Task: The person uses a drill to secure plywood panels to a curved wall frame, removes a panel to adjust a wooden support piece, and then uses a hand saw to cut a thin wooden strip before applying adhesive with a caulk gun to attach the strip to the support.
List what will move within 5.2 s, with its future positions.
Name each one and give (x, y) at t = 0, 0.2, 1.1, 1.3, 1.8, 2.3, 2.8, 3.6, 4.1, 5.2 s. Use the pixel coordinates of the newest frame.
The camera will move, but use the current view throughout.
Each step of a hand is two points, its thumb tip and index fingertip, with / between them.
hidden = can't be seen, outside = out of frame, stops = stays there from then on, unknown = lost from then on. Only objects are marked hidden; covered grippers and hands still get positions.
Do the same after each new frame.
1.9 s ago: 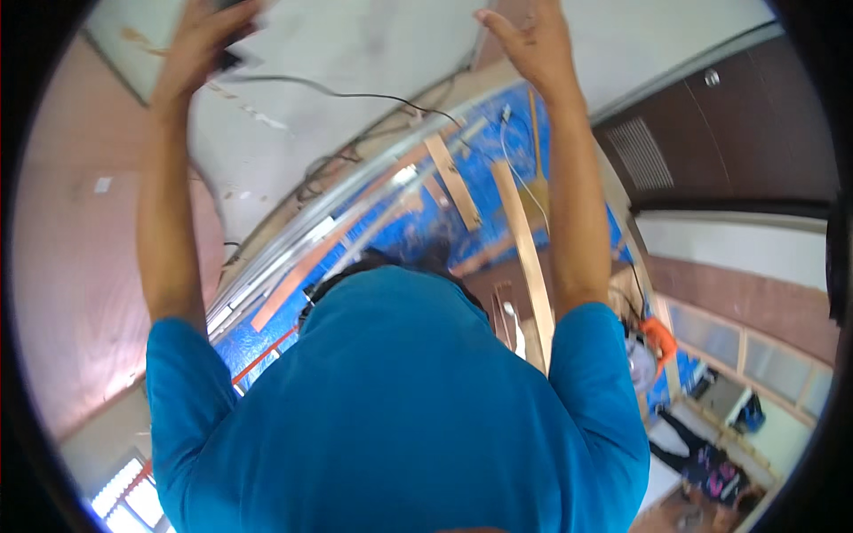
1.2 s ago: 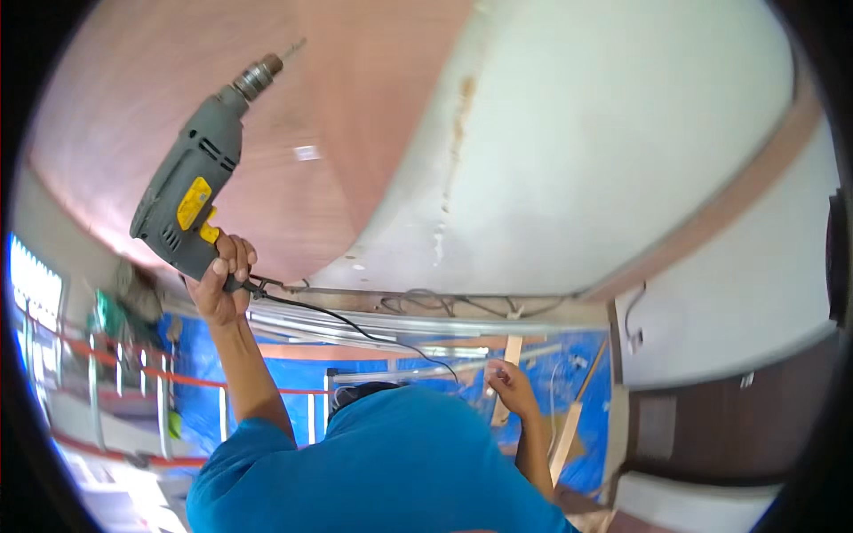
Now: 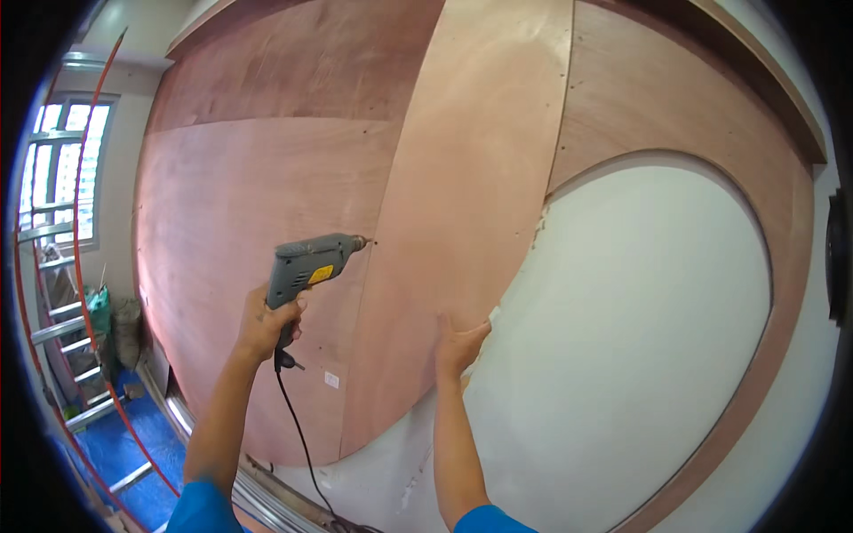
grey corded electric drill: (309, 263) (314, 259) (299, 269) (298, 272) (298, 274) (300, 275) (304, 286) (278, 319) (455, 214) (516, 34)
left hand: (303, 301)/(302, 294) (304, 302)/(305, 291) (291, 312)/(287, 303) (291, 311)/(287, 302) (291, 312)/(287, 305) (294, 330)/(301, 304) (288, 337)/(288, 326) (267, 379)/(265, 364) (426, 266)/(419, 252) (526, 27)/(515, 32)
right hand: (444, 309)/(495, 311) (445, 316)/(493, 319) (443, 320)/(487, 320) (438, 317)/(487, 314) (436, 322)/(484, 320) (437, 322)/(486, 320) (435, 324)/(483, 325) (438, 327)/(482, 329) (442, 320)/(472, 321) (433, 324)/(461, 323)

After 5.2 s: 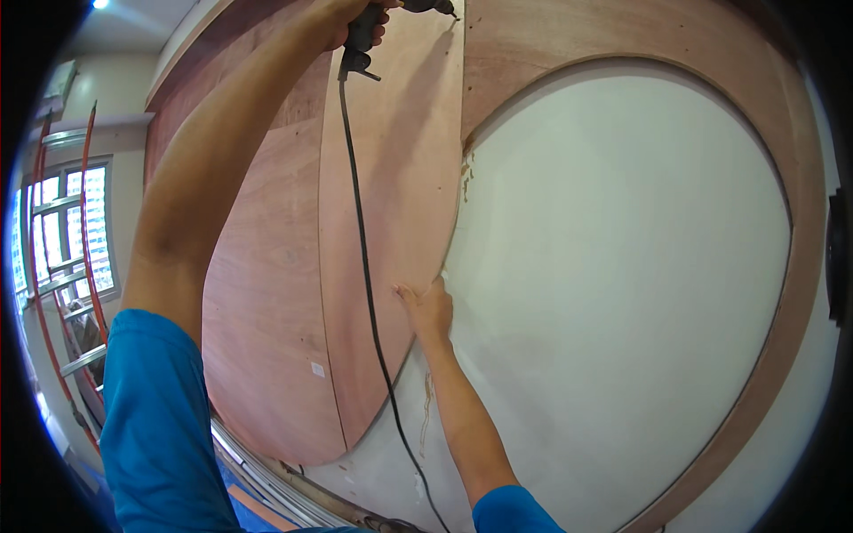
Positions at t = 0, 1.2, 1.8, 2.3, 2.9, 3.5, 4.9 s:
grey corded electric drill: (386, 7) (346, 7) outside outside (328, 7) outside (321, 19)
left hand: outside/(386, 5) outside outside outside outside outside outside
right hand: (398, 289)/(429, 285) (395, 287)/(422, 288) (415, 264)/(442, 254) (416, 263)/(441, 248) (415, 259)/(446, 245) (415, 259)/(446, 246) (419, 258)/(453, 247)

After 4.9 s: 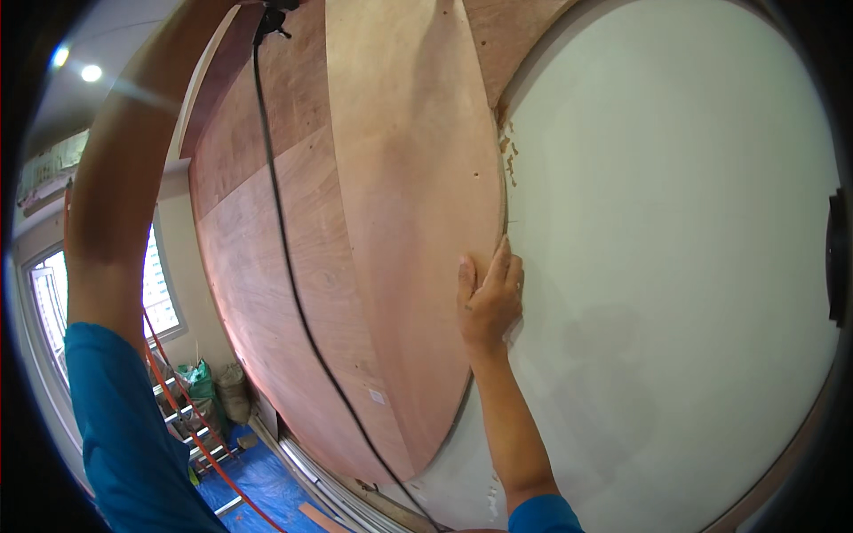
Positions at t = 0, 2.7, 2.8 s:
grey corded electric drill: (277, 8) (395, 303) (405, 262)
left hand: outside (369, 363)/(399, 340) (385, 311)/(414, 288)
right hand: (465, 259)/(505, 239) (491, 241)/(522, 231) (492, 238)/(523, 228)

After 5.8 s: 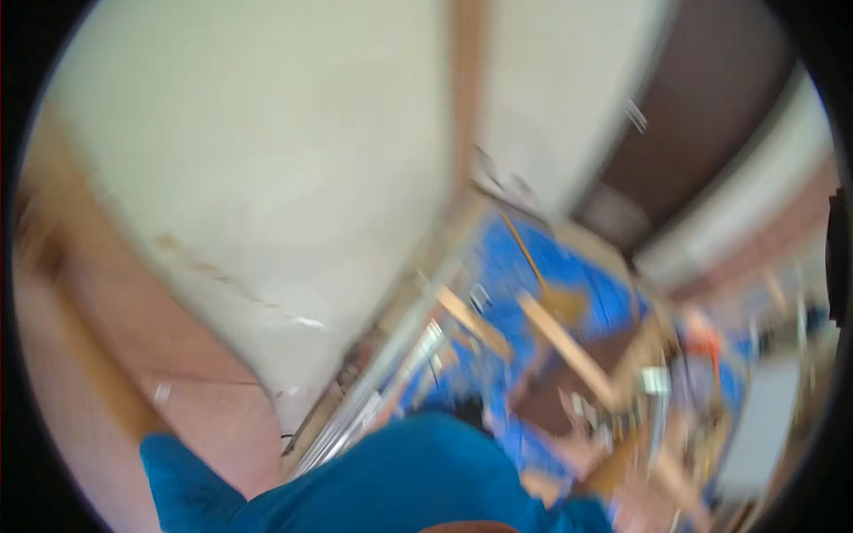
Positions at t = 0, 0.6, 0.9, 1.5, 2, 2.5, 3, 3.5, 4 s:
curved-edge plywood panel: (113, 280) (113, 280) (113, 280) (50, 166) (44, 205) (36, 217) (33, 253) (37, 194) (80, 187)
right hand: (624, 382)/(636, 379) (103, 164)/(118, 86) (73, 136)/(97, 104) (70, 145)/(85, 120) (95, 160)/(79, 149) (86, 179)/(73, 148) (89, 155)/(80, 116) unknown

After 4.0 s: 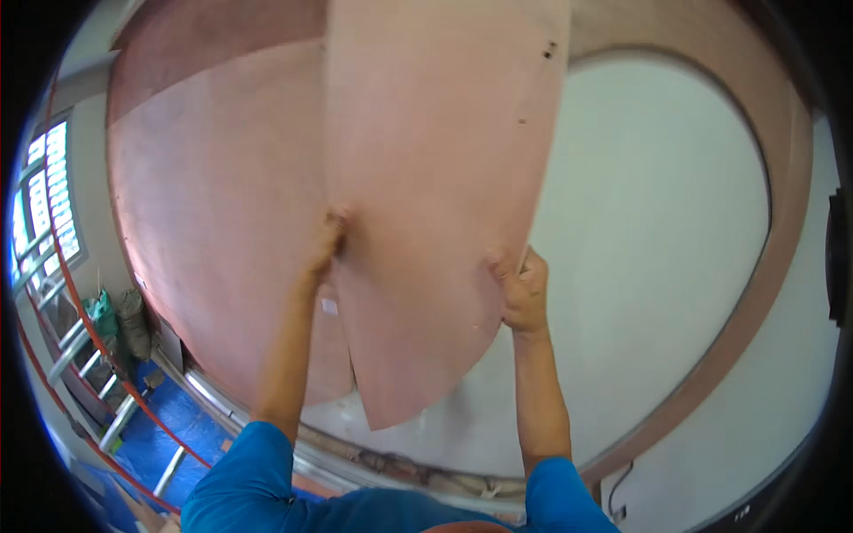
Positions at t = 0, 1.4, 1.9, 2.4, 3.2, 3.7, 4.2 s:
curved-edge plywood panel: (440, 160) (285, 262) (291, 274) (244, 340) (241, 294) (244, 304) (236, 307)
left hand: (340, 214)/(340, 208) (243, 351)/(247, 350) (254, 348)/(256, 347) (218, 346)/(221, 345) (207, 367)/(211, 366) (201, 362)/(200, 360) (195, 362)/(188, 362)
right hand: (489, 249)/(483, 244) (310, 360)/(316, 357) (321, 363)/(328, 364) (278, 355)/(290, 361) (266, 382)/(274, 380) (349, 352)/(350, 347) (483, 191)/(510, 169)

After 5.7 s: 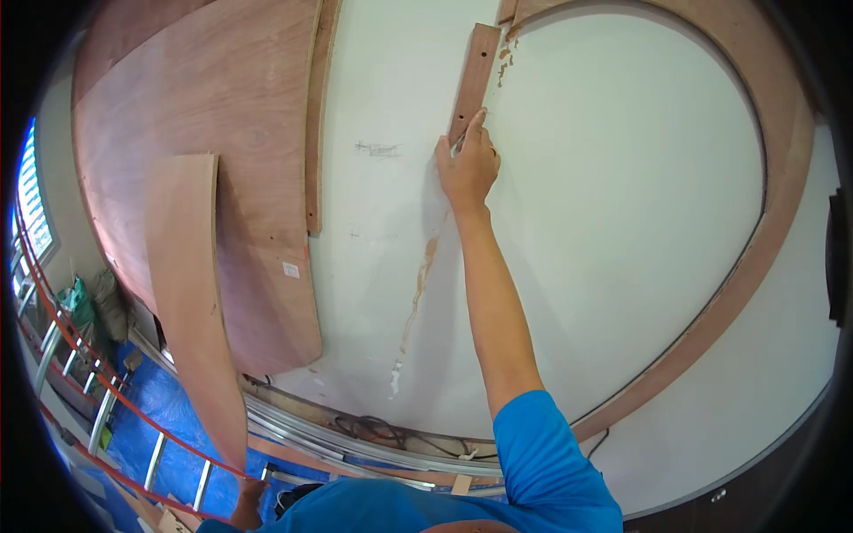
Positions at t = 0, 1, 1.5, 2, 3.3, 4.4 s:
grey corded electric drill: hidden hidden outside outside outside (320, 203)
left hand: (265, 481)/(262, 481) (256, 470)/(254, 469) (312, 455)/(311, 452) outside outside (308, 263)/(291, 215)
right hand: (442, 142)/(484, 114) (379, 368)/(386, 354) (369, 510)/(376, 505) outside outside (481, 85)/(494, 55)

